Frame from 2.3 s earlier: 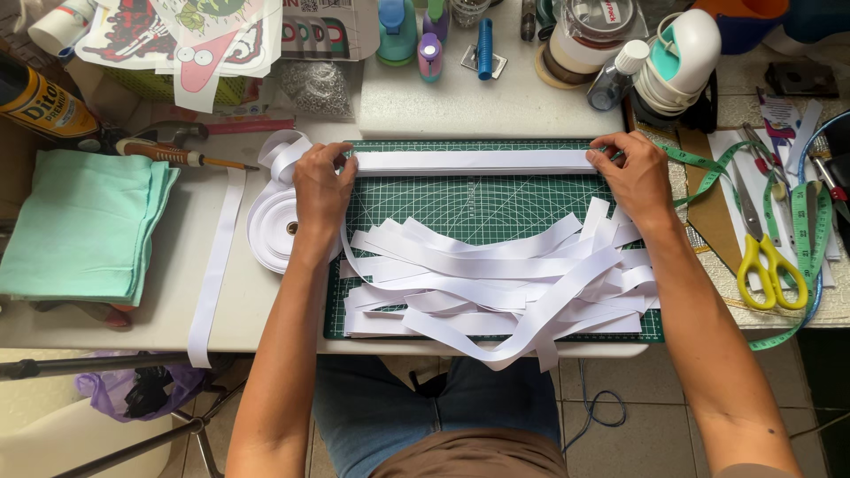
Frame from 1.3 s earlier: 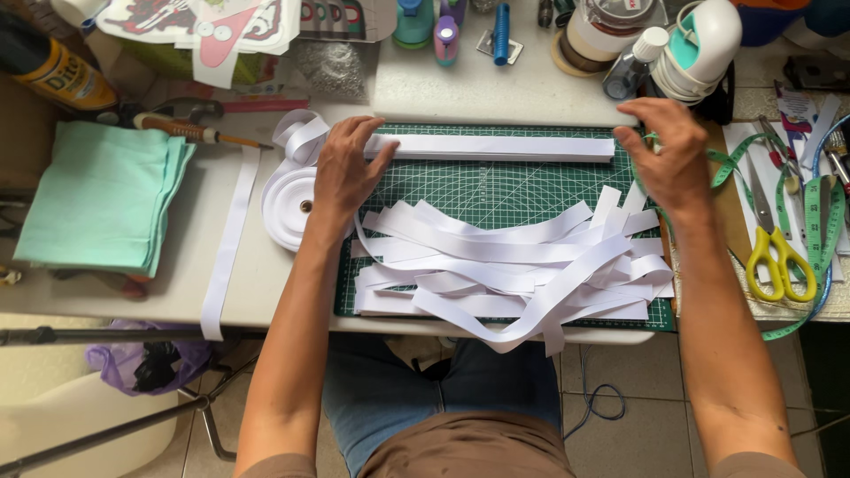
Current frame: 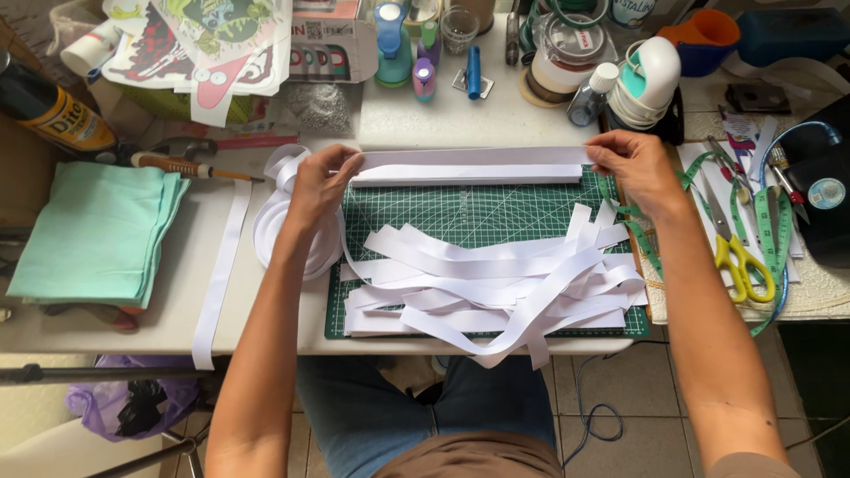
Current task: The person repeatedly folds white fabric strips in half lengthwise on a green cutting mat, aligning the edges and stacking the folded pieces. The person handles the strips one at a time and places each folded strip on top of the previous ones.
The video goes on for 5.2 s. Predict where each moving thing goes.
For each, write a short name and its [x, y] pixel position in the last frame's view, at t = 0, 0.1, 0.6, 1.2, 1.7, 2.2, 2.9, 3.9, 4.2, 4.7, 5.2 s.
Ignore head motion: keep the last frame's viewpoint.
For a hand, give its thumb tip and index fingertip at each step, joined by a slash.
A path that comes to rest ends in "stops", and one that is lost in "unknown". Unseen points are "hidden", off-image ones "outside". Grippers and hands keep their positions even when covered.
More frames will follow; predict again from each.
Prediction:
white fabric strip: [481, 268] [481, 268] [481, 268] [481, 268] [481, 268] [481, 268] [481, 268] [482, 236] [481, 217] [470, 161] [468, 163]
left hand: [362, 156]/[362, 155] [359, 156]/[359, 153] [352, 156]/[352, 149] [357, 163]/[356, 154] [360, 165]/[358, 157] [359, 164]/[357, 157] [361, 154]/[358, 149] [447, 237]/[437, 231] [409, 214]/[386, 220] [362, 158]/[364, 156] [351, 158]/[350, 152]
right hand: [589, 150]/[584, 146] [584, 151]/[578, 145] [575, 159]/[574, 156] [573, 160]/[572, 156] [573, 163]/[573, 158] [572, 163]/[571, 157] [555, 183]/[546, 178] [517, 244]/[517, 233] [571, 217]/[570, 220] [582, 148]/[578, 147] [573, 153]/[574, 150]

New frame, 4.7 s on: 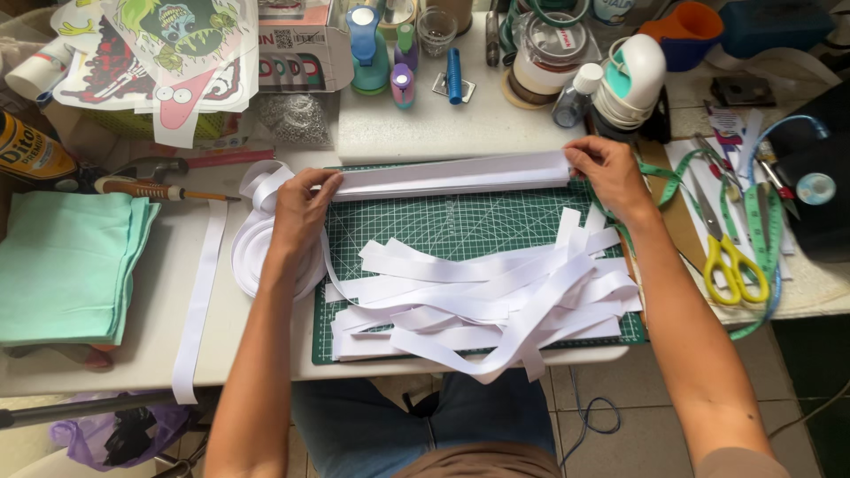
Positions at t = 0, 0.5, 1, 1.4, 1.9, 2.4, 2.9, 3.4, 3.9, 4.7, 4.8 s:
white fabric strip: [467, 270] [467, 270] [467, 270] [467, 270] [467, 270] [467, 270] [467, 270] [467, 270] [474, 271] [473, 185] [469, 178]
left hand: [341, 175]/[344, 172] [330, 175]/[328, 168] [334, 178]/[331, 171] [338, 179]/[336, 171] [337, 179]/[336, 171] [334, 181]/[330, 172] [332, 181]/[327, 170] [334, 183]/[332, 178] [453, 262]/[456, 247] [382, 201]/[371, 201] [367, 192]/[357, 194]
right hand: [569, 153]/[565, 151] [560, 158]/[561, 154] [558, 162]/[561, 159] [557, 165]/[560, 160] [556, 166]/[559, 161] [558, 166]/[560, 159] [559, 165]/[561, 157] [573, 149]/[569, 148] [495, 278]/[491, 267] [571, 186]/[571, 186] [575, 170]/[574, 173]

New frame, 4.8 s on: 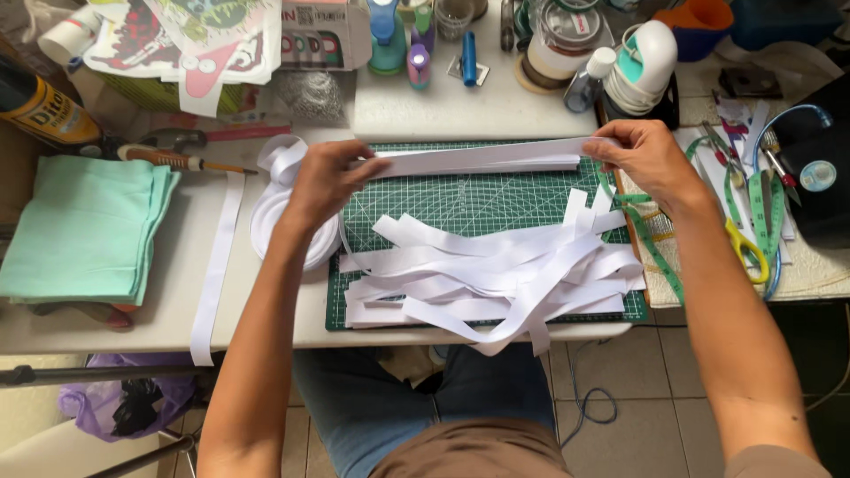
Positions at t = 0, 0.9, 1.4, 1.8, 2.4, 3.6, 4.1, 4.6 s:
white fabric strip: [483, 154] [465, 148] [459, 151] [461, 152] [463, 154] [462, 158] [462, 158] hidden
white fabric strip: hidden hidden [471, 246] [471, 246] [471, 246] [471, 246] [457, 211] [475, 154]
left hand: [385, 162]/[376, 165] [344, 146]/[346, 139] [349, 148]/[348, 141] [350, 149]/[349, 142] [348, 151]/[347, 144] [351, 143]/[351, 132] [449, 220]/[435, 211] [382, 162]/[370, 169]
right hand: [587, 148]/[585, 152] [577, 140]/[575, 136] [573, 142]/[574, 140] [571, 146]/[573, 144] [570, 148]/[571, 144] [468, 245]/[464, 230] [470, 225]/[472, 218] [581, 146]/[578, 146]

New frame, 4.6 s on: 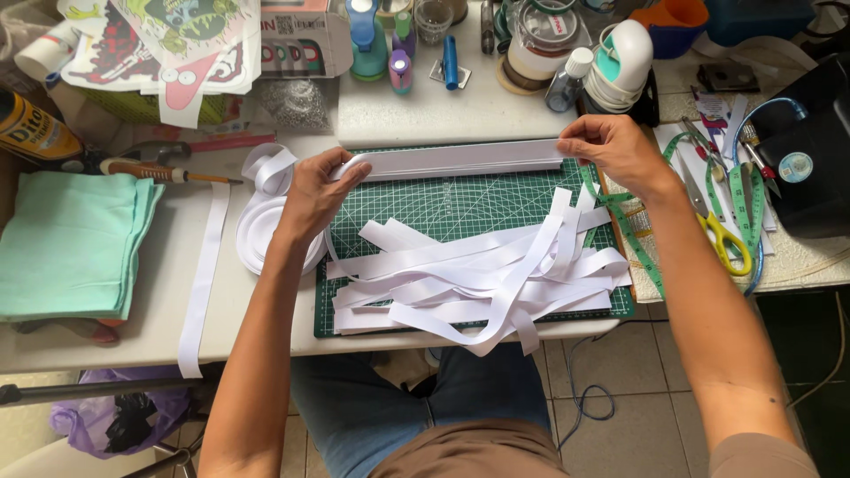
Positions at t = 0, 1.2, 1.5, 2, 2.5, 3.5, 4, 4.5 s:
white fabric strip: [458, 248] [458, 248] [458, 248] [458, 248] [458, 248] [458, 248] [441, 251] [399, 221]
left hand: [364, 167]/[353, 175] [332, 153]/[329, 147] [335, 157]/[331, 150] [337, 159]/[333, 150] [336, 160]/[332, 151] [349, 188]/[348, 180] [403, 278]/[405, 270] [380, 225]/[372, 219]
right hand: [561, 145]/[559, 145] [552, 142]/[552, 139] [553, 142]/[552, 139] [550, 145]/[551, 141] [551, 145]/[551, 140] [556, 157]/[551, 148] [471, 272]/[465, 254] [503, 210]/[495, 207]

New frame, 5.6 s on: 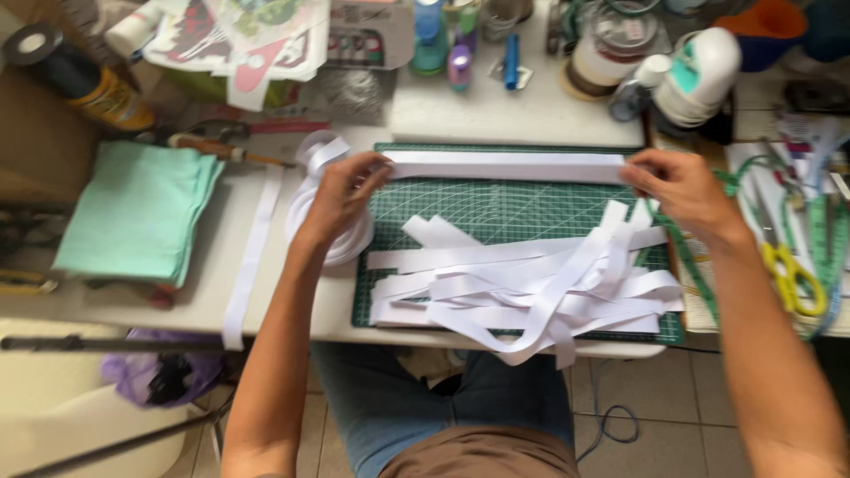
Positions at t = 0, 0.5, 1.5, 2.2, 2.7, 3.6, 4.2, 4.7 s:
left hand: [389, 172]/[392, 170] [389, 147]/[388, 141] [389, 151]/[388, 141] [393, 153]/[392, 152] [381, 157]/[378, 149] [385, 215]/[378, 209] [380, 215]/[376, 202] [376, 214]/[375, 202]
right hand: [625, 175]/[621, 175] [626, 144]/[622, 142] [614, 155]/[615, 154] [608, 158]/[610, 152] [655, 140]/[655, 135] [610, 168]/[614, 166] stops

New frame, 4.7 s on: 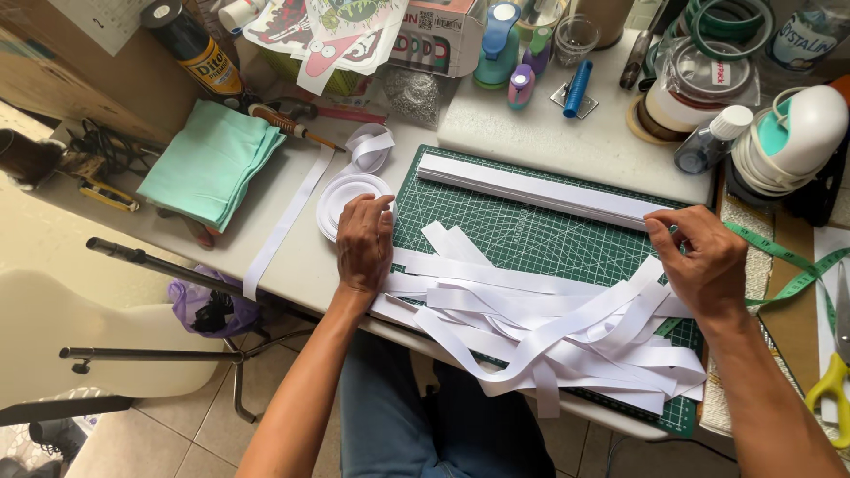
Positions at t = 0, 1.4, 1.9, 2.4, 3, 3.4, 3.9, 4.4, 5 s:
green measuring tape: [807, 272] [807, 272] [807, 272] [807, 272] [807, 272] [848, 352] outside outside [846, 331]
left hand: [385, 209]/[391, 197] [393, 213]/[396, 206] [390, 214]/[400, 207] [330, 221]/[373, 219] [339, 224]/[382, 222] [351, 226]/[388, 223] [349, 225]/[386, 225] [396, 214]/[413, 217] [470, 312]/[466, 270]
right hand: [649, 219]/[652, 218] [681, 204]/[680, 209] [693, 198]/[694, 203] [813, 172]/[785, 185] outside [704, 328]/[736, 291] outside outside [592, 338]/[610, 310]

